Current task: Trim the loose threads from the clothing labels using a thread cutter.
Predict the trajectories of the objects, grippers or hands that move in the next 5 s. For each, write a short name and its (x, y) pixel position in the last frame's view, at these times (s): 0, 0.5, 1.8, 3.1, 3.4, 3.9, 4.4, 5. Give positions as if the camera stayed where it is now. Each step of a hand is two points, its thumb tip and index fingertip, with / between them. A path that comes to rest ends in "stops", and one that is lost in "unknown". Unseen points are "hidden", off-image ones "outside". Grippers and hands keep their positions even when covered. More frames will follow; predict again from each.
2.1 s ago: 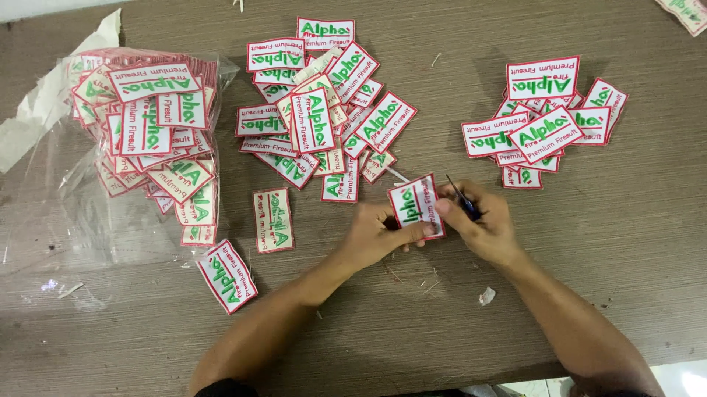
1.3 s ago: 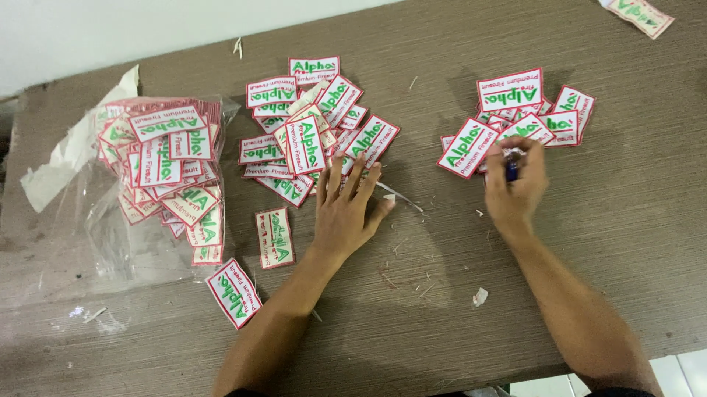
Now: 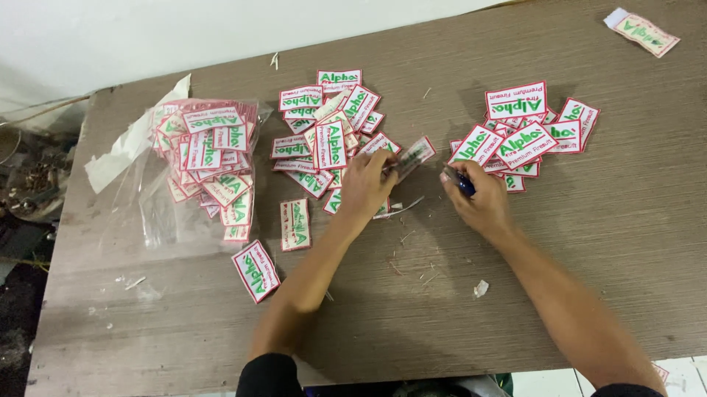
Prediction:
blue thread cutter: (460, 181) (454, 193) (444, 209) (432, 205) (432, 208) (435, 207) (444, 216) (452, 212)
red-bordered Alpha label: (411, 159) (424, 209) (416, 221) (424, 228) (423, 230) (422, 239) stops
left hand: (396, 174)/(394, 158) (407, 207)/(402, 182) (410, 211)/(411, 194) (411, 214)/(409, 210) (411, 214)/(413, 205) (410, 217)/(415, 214) (409, 214)/(411, 212) (414, 214)/(416, 212)
right hand: (445, 180)/(451, 170) (435, 197)/(443, 211) (428, 205)/(442, 206) (423, 210)/(435, 200) (424, 211)/(437, 201) (428, 211)/(438, 199) (428, 217)/(442, 207) (435, 212)/(445, 204)

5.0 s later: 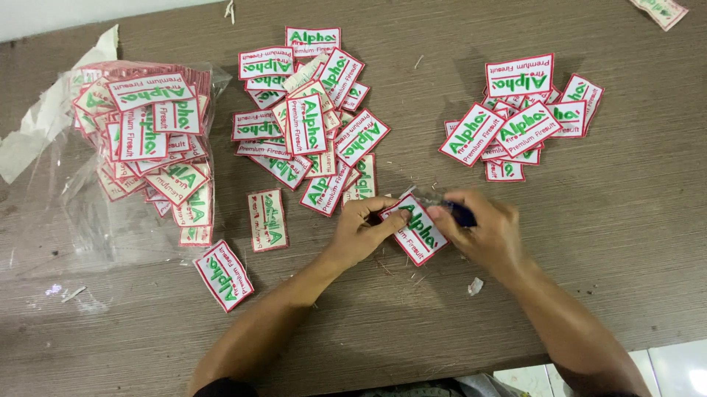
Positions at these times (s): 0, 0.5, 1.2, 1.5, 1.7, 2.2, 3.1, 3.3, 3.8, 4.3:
red-bordered Alpha label: (415, 228) (414, 208) (409, 217) (412, 231) (412, 242) (417, 224) (396, 215) (394, 214) (395, 212) (394, 217)
left hand: (411, 213)/(413, 210) (404, 205)/(396, 180) (407, 201)/(405, 192) (411, 218)/(413, 209) (412, 224)/(414, 214) (400, 209)/(403, 207) (402, 209)/(403, 211) (409, 203)/(409, 205) stops

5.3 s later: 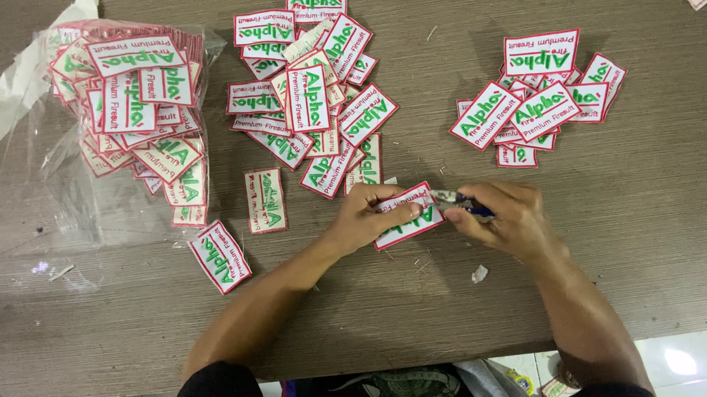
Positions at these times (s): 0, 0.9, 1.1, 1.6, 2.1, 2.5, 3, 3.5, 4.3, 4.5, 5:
blue thread cutter: (462, 202) (458, 209) (472, 188) (552, 169) outside (588, 87) (590, 99) (601, 104) (530, 133) (462, 148) (478, 157)
red-bordered Alpha label: (405, 216) (403, 215) (410, 216) (491, 175) outside outside outside outside outside outside hidden
red-bordered Alpha label: (307, 98) (307, 98) (307, 98) (307, 98) (307, 98) (307, 98) (307, 98) (339, 98) (395, 122) (430, 180) (414, 182)
red-bordered Alpha label: (600, 84) (600, 84) (600, 84) (600, 84) (600, 84) (609, 67) (588, 68) (595, 69) (578, 65) stops
left hand: (418, 211)/(417, 207) (405, 213)/(414, 203) (404, 214)/(415, 204) (425, 220)/(431, 215) (434, 236)/(442, 218) (444, 254)/(451, 239) (443, 221)/(443, 221) (340, 99)/(297, 68) (386, 121)/(381, 108) (413, 172)/(412, 163) (408, 174)/(406, 176)
right hand: (450, 209)/(461, 198) (440, 208)/(453, 206) (462, 199)/(457, 186) (527, 163)/(524, 169) outside (574, 77)/(575, 57) (586, 82)/(574, 77) (601, 91)/(577, 83) (500, 117)/(506, 100) (420, 176)/(441, 122) (456, 152)/(459, 169)

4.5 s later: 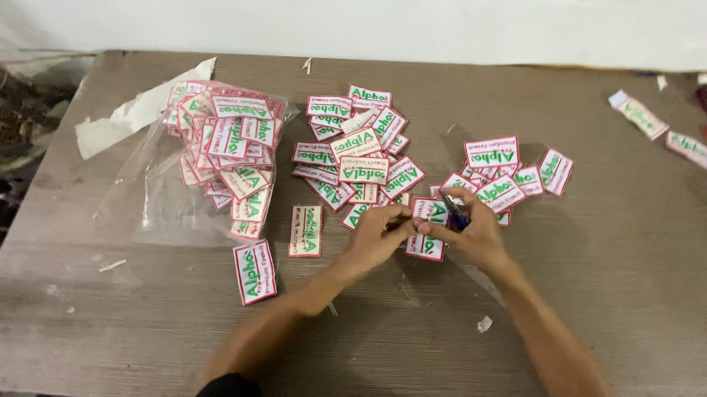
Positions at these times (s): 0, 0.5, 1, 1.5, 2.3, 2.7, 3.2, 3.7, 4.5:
blue thread cutter: (455, 213) (467, 223) (453, 239) (448, 243) (435, 234) (435, 238) (438, 242) (446, 240) (446, 243)
red-bordered Alpha label: (428, 228) (416, 226) (417, 242) (413, 241) (408, 242) stops
left hand: (414, 225)/(415, 219) (410, 226)/(408, 228) (408, 240)/(405, 246) (410, 234)/(409, 243) (411, 236)/(412, 245) (406, 235)/(407, 245) (405, 235)/(407, 249) (407, 231)/(412, 243) (405, 233)/(410, 244)
right hand: (420, 230)/(440, 192) (450, 217)/(452, 232) (436, 235)/(441, 251) (432, 235)/(434, 245) (429, 236)/(440, 227) (425, 238)/(434, 231) (425, 242)/(436, 233) (432, 236)/(446, 228) (431, 243)/(442, 236)

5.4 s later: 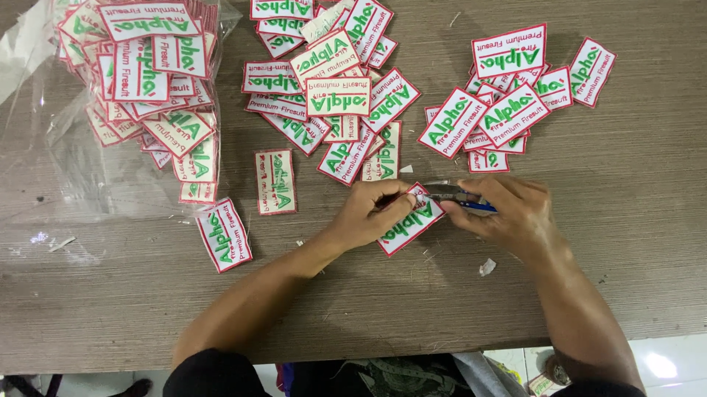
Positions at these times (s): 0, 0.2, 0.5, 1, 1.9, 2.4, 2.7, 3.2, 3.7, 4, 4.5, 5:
blue thread cutter: (462, 201) (459, 203) (455, 199) (439, 195) (427, 224) (485, 190) (468, 206) (459, 208) (458, 209) (462, 207) (461, 205) (459, 193)
red-bordered Alpha label: (407, 219) (405, 222) (404, 221) (402, 223) (401, 225) (409, 223) (405, 218) (405, 219) (405, 222) (404, 221) (412, 205) (405, 191)
left hand: (413, 197)/(416, 210) (414, 200)/(418, 210) (412, 199)/(416, 213) (410, 200)/(412, 214) (405, 199)/(408, 216) (405, 204)/(413, 214) (399, 195)/(410, 202) (404, 195)/(415, 202) (406, 196)/(407, 213) (406, 196)/(404, 216) (431, 238)/(425, 197) (415, 198)/(413, 177)
right hand: (446, 198)/(460, 184) (442, 204)/(456, 188) (442, 202)/(455, 189) (438, 203)/(450, 193) (431, 216)/(425, 203) (485, 198)/(473, 183) (449, 212)/(468, 199) (442, 207)/(463, 201) (439, 209)/(455, 209) (438, 208)/(457, 202) (437, 203)/(441, 209) (451, 196)/(461, 177)

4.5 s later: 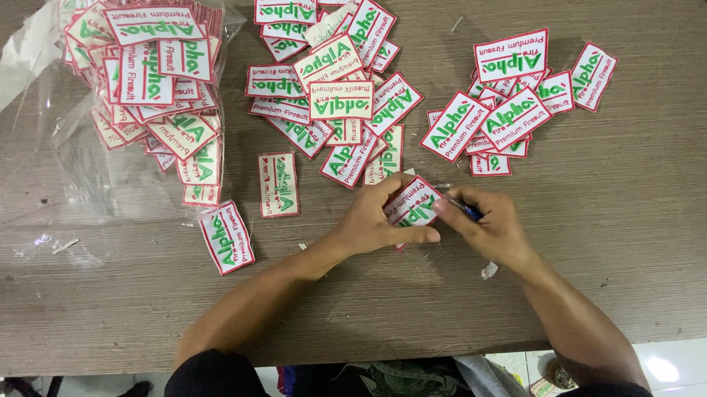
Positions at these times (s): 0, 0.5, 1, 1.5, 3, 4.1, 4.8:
blue thread cutter: (462, 206) (459, 195) (457, 196) (469, 192) (465, 201) (462, 213) (464, 214)
red-bordered Alpha label: (413, 206) (406, 193) (410, 191) (409, 194) (408, 197) (410, 189) (418, 199)
left hand: (432, 239)/(426, 198) (415, 199)/(414, 178) (418, 198)/(416, 175) (420, 199)/(418, 177) (420, 201)/(418, 172) (410, 179)/(414, 165) (418, 187)/(424, 172)
right hand: (438, 205)/(442, 211) (452, 197)/(462, 179) (445, 198)/(456, 184) (452, 192)/(470, 180) (446, 196)/(460, 184) (444, 214)/(460, 203) (446, 219)/(455, 208)

